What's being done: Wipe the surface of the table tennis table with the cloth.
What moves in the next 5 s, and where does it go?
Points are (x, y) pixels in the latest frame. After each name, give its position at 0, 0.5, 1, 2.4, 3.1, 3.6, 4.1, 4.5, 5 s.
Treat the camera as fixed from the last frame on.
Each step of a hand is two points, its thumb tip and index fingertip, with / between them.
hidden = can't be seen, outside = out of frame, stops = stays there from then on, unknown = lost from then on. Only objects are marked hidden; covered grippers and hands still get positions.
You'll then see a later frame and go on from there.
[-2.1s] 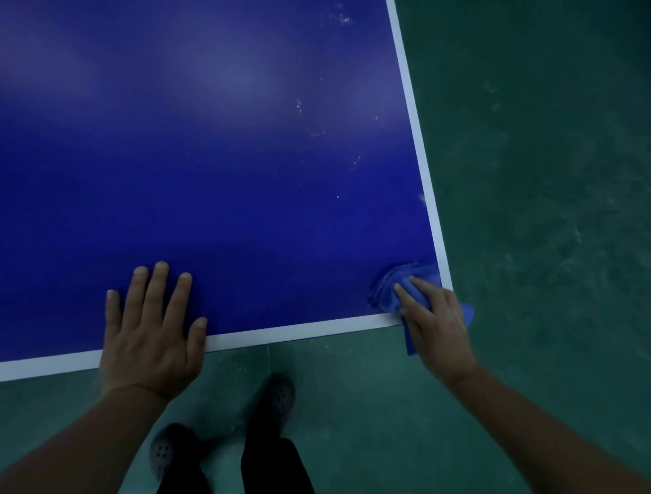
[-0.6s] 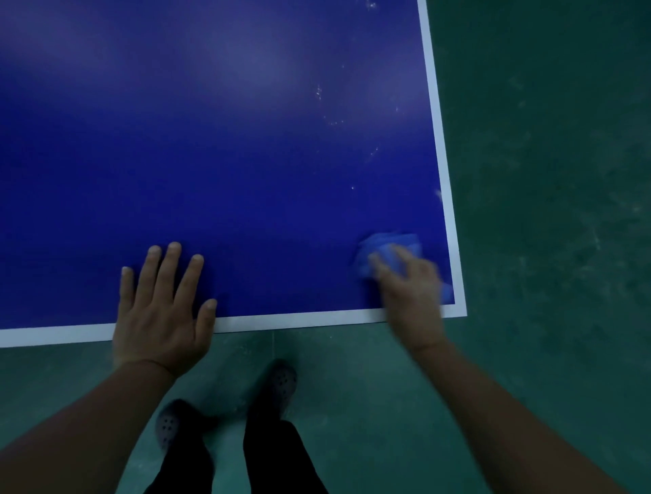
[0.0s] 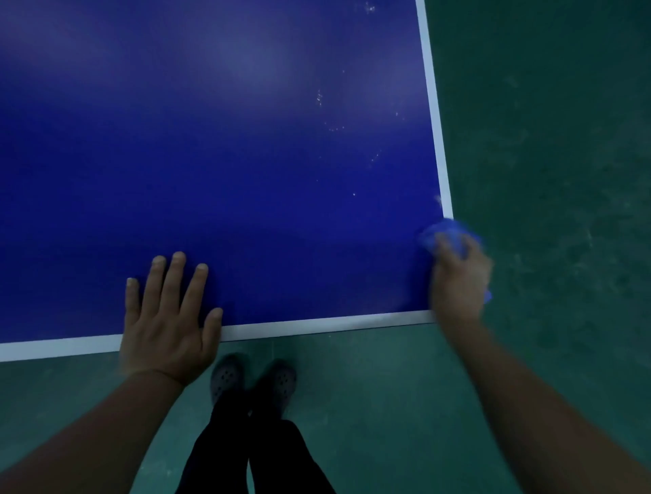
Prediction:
blue cloth: (454, 250) (245, 219) (324, 239) (415, 291) (395, 150) (307, 112) (362, 117) (396, 213) (394, 180)
left hand: (215, 306)/(193, 267) (213, 299)/(187, 266) (266, 296)/(228, 276) (333, 281)/(298, 260) (354, 261)/(307, 262) (346, 256)/(307, 257) stops
right hand: (449, 256)/(448, 240) (225, 235)/(216, 209) (329, 254)/(305, 238) (426, 318)/(396, 309) (401, 169)/(374, 153) (321, 130)/(291, 122) (373, 130)/(346, 125) (418, 219)/(385, 228) (415, 188)/(380, 189)

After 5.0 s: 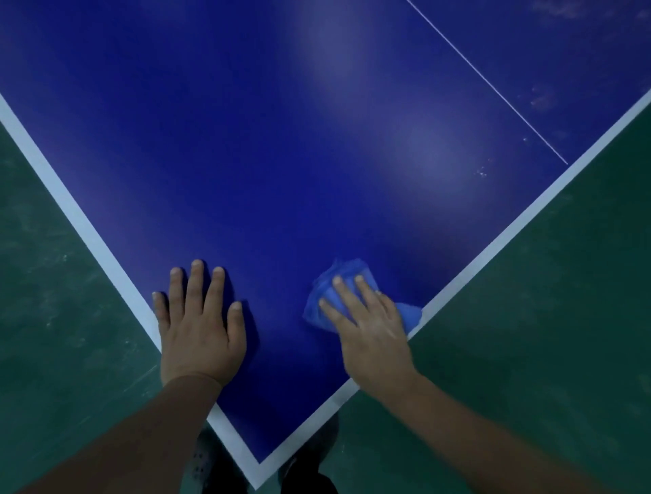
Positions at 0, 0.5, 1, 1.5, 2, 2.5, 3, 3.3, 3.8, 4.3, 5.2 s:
blue cloth: (351, 300) (394, 264) (457, 227) (443, 236) (391, 173) (454, 187) (490, 180) (494, 166) (528, 103) (514, 140) (494, 168)
left hand: (232, 301)/(213, 270) (238, 302)/(224, 268) (295, 270)/(271, 247) (373, 227)/(351, 208) (370, 226)/(349, 208) (371, 227)/(348, 210) (369, 228)/(346, 209) (368, 231)/(346, 208) (369, 232)/(347, 210) (371, 231)/(346, 211) (374, 226)/(346, 208)
right hand: (360, 325)/(333, 294) (389, 286)/(374, 251) (443, 249)/(432, 215) (457, 260)/(427, 235) (389, 191)/(370, 169) (449, 205)/(437, 179) (486, 193)/(473, 171) (484, 172)/(475, 162) (521, 104)/(520, 94) (491, 155)/(478, 141) (486, 183)/(478, 151)

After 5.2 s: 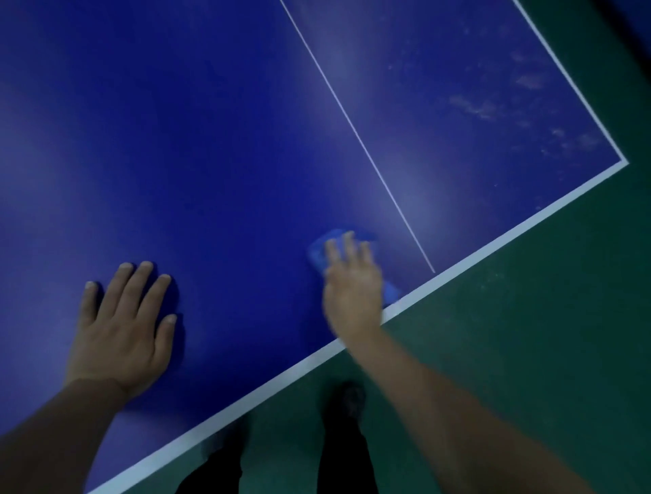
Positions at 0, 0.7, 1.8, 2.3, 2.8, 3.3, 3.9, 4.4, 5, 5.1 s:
blue cloth: (348, 265) (452, 206) (488, 203) (501, 192) (360, 176) (394, 203) (406, 189) (404, 153) (389, 73) (425, 67)
left hand: (167, 314)/(154, 281) (360, 282)/(327, 263) (359, 282)/(329, 263) (360, 282)/(330, 263) (358, 283)/(329, 262) (360, 283)/(330, 263) (364, 281)/(331, 262) (325, 163)/(299, 143) (315, 149)/(288, 138) (316, 149)/(289, 140)
right hand: (337, 278)/(335, 242) (453, 223)/(440, 203) (482, 212)/(479, 190) (492, 193)/(489, 184) (363, 190)/(341, 181) (400, 219)/(379, 205) (409, 206)/(389, 194) (402, 164)/(389, 150) (387, 85)/(375, 71) (420, 62)/(420, 47)

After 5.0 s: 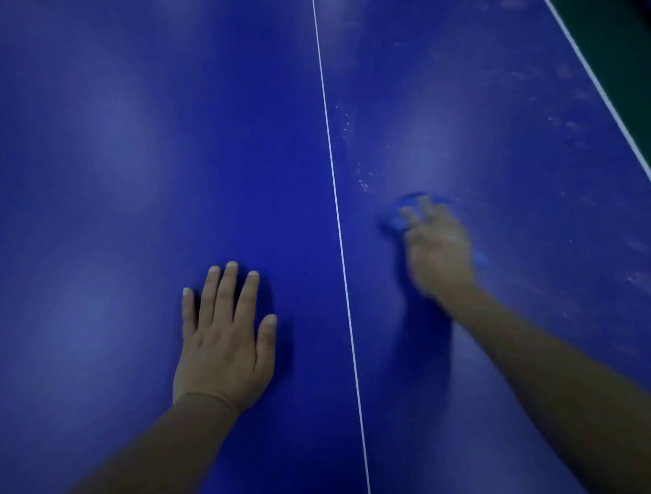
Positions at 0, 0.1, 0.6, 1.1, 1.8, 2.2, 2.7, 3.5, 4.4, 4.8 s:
blue cloth: (429, 224) (484, 229) (496, 225) (477, 211) (395, 165) (460, 140) (392, 181) (380, 82) (397, 84) (461, 83)
left hand: (266, 313)/(248, 277) (267, 313)/(250, 279) (263, 315)/(249, 282) (285, 252)/(259, 225) (282, 240)/(261, 221) (282, 244)/(261, 225) (281, 246)/(261, 225) (279, 248)/(260, 224) stops
right hand: (422, 238)/(413, 214) (478, 222)/(485, 202) (489, 214)/(493, 197) (468, 218)/(461, 201) (389, 177)/(376, 157) (449, 137)/(452, 119) (385, 198)/(368, 182) (367, 83)/(360, 70) (394, 85)/(396, 68) (451, 79)/(458, 68)

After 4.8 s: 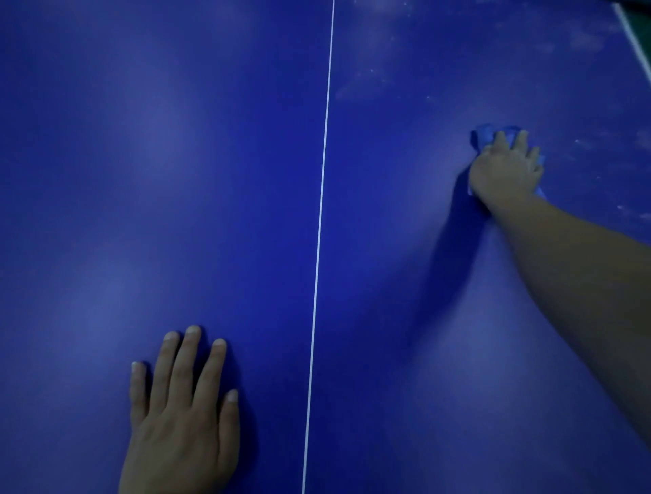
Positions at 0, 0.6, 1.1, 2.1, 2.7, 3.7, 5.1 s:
blue cloth: (503, 157) (491, 175) (447, 208) (502, 185) (513, 217) (563, 397) outside
left hand: (227, 394)/(213, 342) (229, 388)/(210, 344) (227, 393)/(210, 344) (229, 393)/(216, 345) (226, 391)/(215, 345) outside outside
right hand: (490, 152)/(501, 136) (476, 167)/(483, 147) (429, 212)/(423, 186) (493, 183)/(490, 162) (501, 220)/(495, 199) (548, 404)/(530, 370) outside

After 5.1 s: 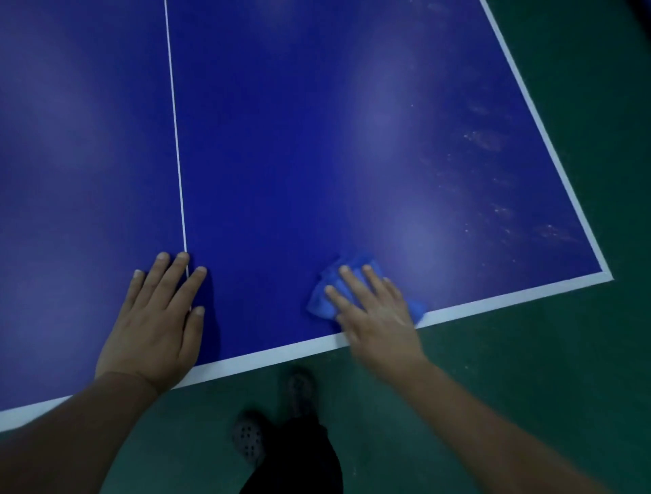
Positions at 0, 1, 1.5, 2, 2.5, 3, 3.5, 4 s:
blue cloth: (355, 293) (398, 278) (374, 239) (508, 236) (507, 238) (565, 248) (520, 234) (562, 224)
left hand: (197, 305)/(193, 268) (200, 305)/(191, 266) (304, 305)/(274, 270) (425, 283)/(396, 252) (427, 282)/(397, 254) (429, 283)/(397, 256) (429, 284)/(396, 257) (425, 284)/(392, 258)
right hand: (346, 313)/(333, 288) (383, 289)/(381, 265) (360, 262)/(354, 235) (495, 242)/(491, 219) (493, 246)/(491, 221) (551, 252)/(547, 232) (513, 250)/(501, 230) (552, 232)/(540, 216)

